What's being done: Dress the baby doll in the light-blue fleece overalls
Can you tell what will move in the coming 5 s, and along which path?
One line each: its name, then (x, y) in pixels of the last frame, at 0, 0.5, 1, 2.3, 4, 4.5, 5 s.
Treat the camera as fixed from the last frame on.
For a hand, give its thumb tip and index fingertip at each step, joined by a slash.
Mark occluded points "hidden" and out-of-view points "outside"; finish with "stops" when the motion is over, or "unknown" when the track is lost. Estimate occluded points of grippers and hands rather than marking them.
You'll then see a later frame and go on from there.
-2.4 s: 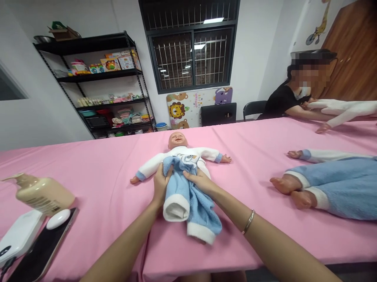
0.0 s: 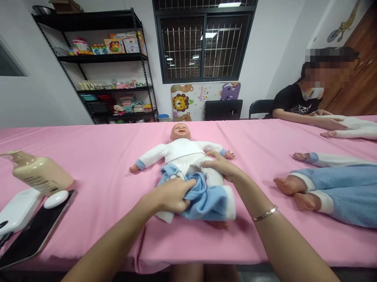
light-blue fleece overalls: (199, 196) (197, 218) (201, 205) (195, 181) (189, 170) (188, 168) (188, 173)
left hand: (188, 203)/(191, 198) (202, 204)/(206, 209) (195, 181)/(198, 182) (203, 157)/(202, 152) unknown
right hand: (200, 165)/(204, 155) (200, 154)/(201, 148) (197, 159)/(192, 152) (205, 156)/(206, 163) (206, 155)/(204, 154) (205, 155)/(203, 156) (206, 156)/(206, 158)

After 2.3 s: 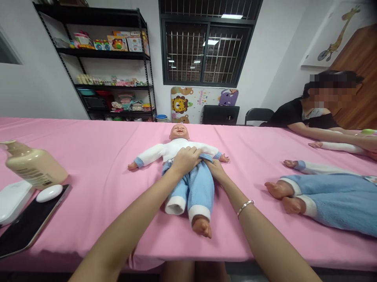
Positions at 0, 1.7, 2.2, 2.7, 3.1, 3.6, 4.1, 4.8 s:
light-blue fleece overalls: (191, 182) (186, 170) (185, 168) (185, 173) (187, 184) stops
baby doll in white top with blue cuffs: (184, 161) (184, 158) (183, 157) (185, 160) (187, 168) stops
right hand: (202, 158)/(203, 165) (203, 157)/(201, 156) (202, 157)/(200, 158) (203, 158)/(203, 160) (208, 158)/(206, 157) (204, 156)/(206, 156) (206, 159)/(207, 148) (204, 159)/(205, 148)

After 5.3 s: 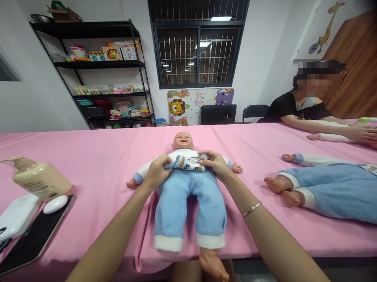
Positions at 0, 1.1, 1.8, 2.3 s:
left hand: (170, 167)/(169, 168) (159, 159)/(160, 158) (161, 155)/(157, 156) (172, 161)/(173, 162)
right hand: (199, 163)/(198, 154) (202, 155)/(203, 158) (198, 157)/(196, 162) (195, 162)/(193, 159)

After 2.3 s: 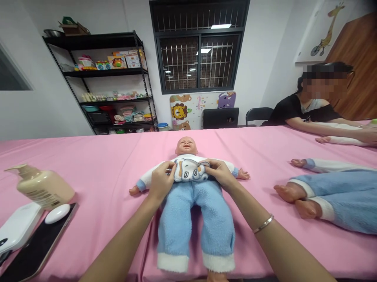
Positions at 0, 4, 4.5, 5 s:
left hand: (176, 167)/(177, 168) (168, 183)/(172, 181) (171, 186)/(178, 175) (172, 172)/(175, 169)
right hand: (201, 168)/(198, 165) (206, 163)/(202, 167) (211, 160)/(205, 161) (210, 162)/(206, 163)

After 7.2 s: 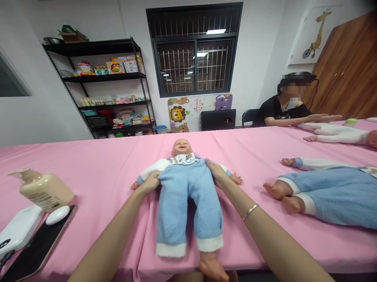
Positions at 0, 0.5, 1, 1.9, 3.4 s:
light-blue fleece overalls: (188, 194) (189, 195) (197, 197) stops
left hand: (163, 183)/(166, 185) (160, 179)/(164, 176) (205, 166)/(206, 170) (196, 159)/(196, 152) (199, 161)/(198, 159)
right hand: (205, 159)/(200, 163) (208, 157)/(205, 161) (206, 163)/(211, 155) (227, 162)/(225, 156) (205, 163)/(206, 153)

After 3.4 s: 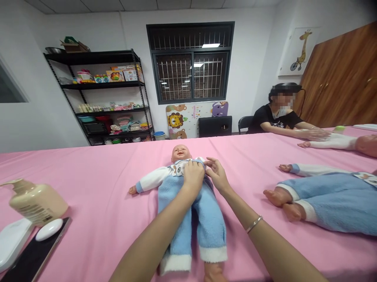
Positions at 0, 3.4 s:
light-blue fleece overalls: (197, 205) (190, 198)
right hand: (206, 170)/(207, 159) (198, 173)/(199, 175)

